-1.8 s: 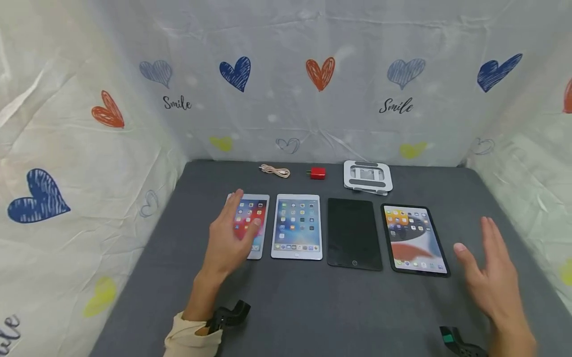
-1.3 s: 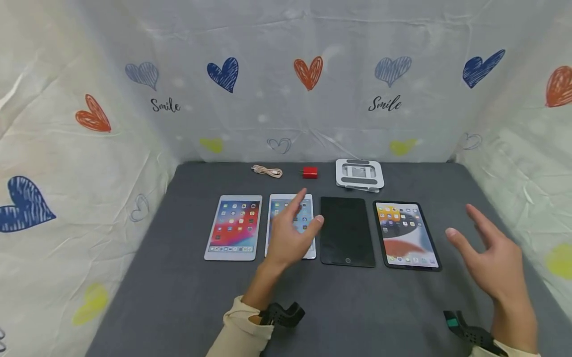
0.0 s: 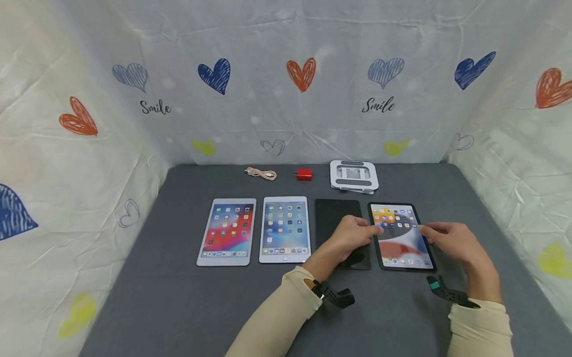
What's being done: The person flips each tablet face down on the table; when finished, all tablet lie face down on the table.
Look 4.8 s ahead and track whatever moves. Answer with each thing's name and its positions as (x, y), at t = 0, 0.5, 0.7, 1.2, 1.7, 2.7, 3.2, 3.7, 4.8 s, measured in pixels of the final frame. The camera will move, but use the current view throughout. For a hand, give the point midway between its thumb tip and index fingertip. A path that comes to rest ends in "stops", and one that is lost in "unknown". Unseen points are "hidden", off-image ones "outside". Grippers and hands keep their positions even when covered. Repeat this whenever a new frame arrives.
gray tablet with thin black bezel: (400, 236) (410, 236) (427, 237) (434, 232) (417, 230) (391, 234) (402, 234) stops
left hand: (375, 229) (388, 228) (401, 230) (418, 211) (411, 202) (366, 211) (375, 215) (377, 217) (311, 209)

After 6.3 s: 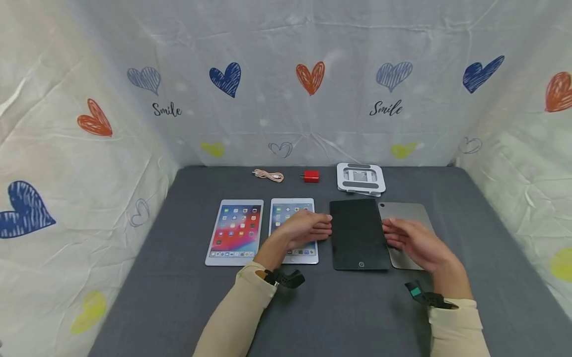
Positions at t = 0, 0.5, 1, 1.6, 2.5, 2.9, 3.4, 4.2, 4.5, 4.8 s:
space gray tablet with black front and home button: (359, 234) (381, 230) (377, 226) (361, 223) (338, 228) (342, 232) (352, 234) stops
left hand: (330, 219) (346, 217) (358, 200) (353, 194) (313, 201) (317, 211) (326, 213) (308, 215) (280, 209) (261, 210)
right hand: (383, 221) (400, 212) (392, 199) (366, 195) (366, 216) (369, 220) (377, 221) (376, 213) (360, 212) (339, 212)

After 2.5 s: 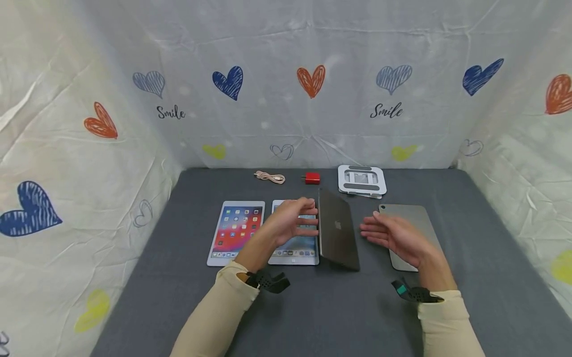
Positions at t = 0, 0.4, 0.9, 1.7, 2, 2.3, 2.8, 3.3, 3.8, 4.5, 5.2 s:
space gray tablet with black front and home button: (338, 229) (343, 233) (352, 236) stops
white and gold tablet with blue wallpaper: (294, 232) (294, 232) (294, 232) (294, 232) (294, 232) (294, 232) (294, 232) (292, 231) (293, 232) (301, 230) (337, 227)
left hand: (313, 202) (318, 212) (327, 215) (309, 216) (281, 210) (262, 210) (260, 215) (264, 221) (265, 219) (273, 222) (294, 213)
right hand: (367, 217) (369, 222) (378, 223) (376, 215) (360, 213) (339, 213) (324, 218) (317, 224) (318, 223) (327, 216) (358, 211)

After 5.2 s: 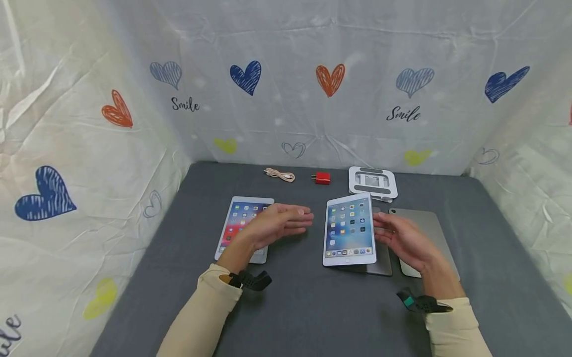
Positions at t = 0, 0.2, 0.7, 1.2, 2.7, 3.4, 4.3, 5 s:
white and gold tablet with blue wallpaper: (349, 229) (349, 228) (343, 225) (332, 222) (306, 230) stops
left hand: (306, 213) (313, 208) (332, 201) (329, 199) (283, 215) (272, 214) (218, 208) (218, 215)
right hand: (371, 214) (370, 212) (357, 205) (339, 199) (332, 223) (327, 218) (283, 216) (275, 217)

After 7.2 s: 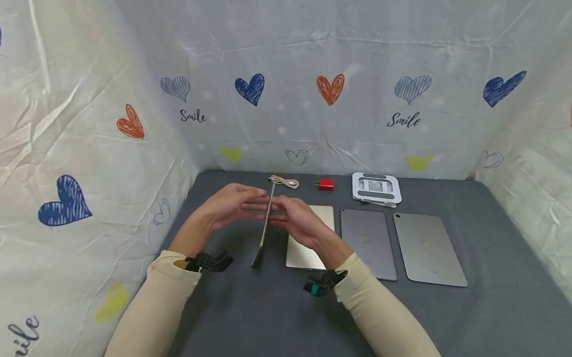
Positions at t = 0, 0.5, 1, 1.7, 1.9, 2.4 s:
white and gold tablet with red wallpaper: (265, 222) (248, 222) (240, 226) (253, 231) (257, 231) (259, 232)
left hand: (262, 193) (239, 193) (225, 205) (233, 216) (238, 219) (239, 219)
right hand: (266, 201) (252, 205) (258, 220) (274, 224) (278, 223) (280, 223)

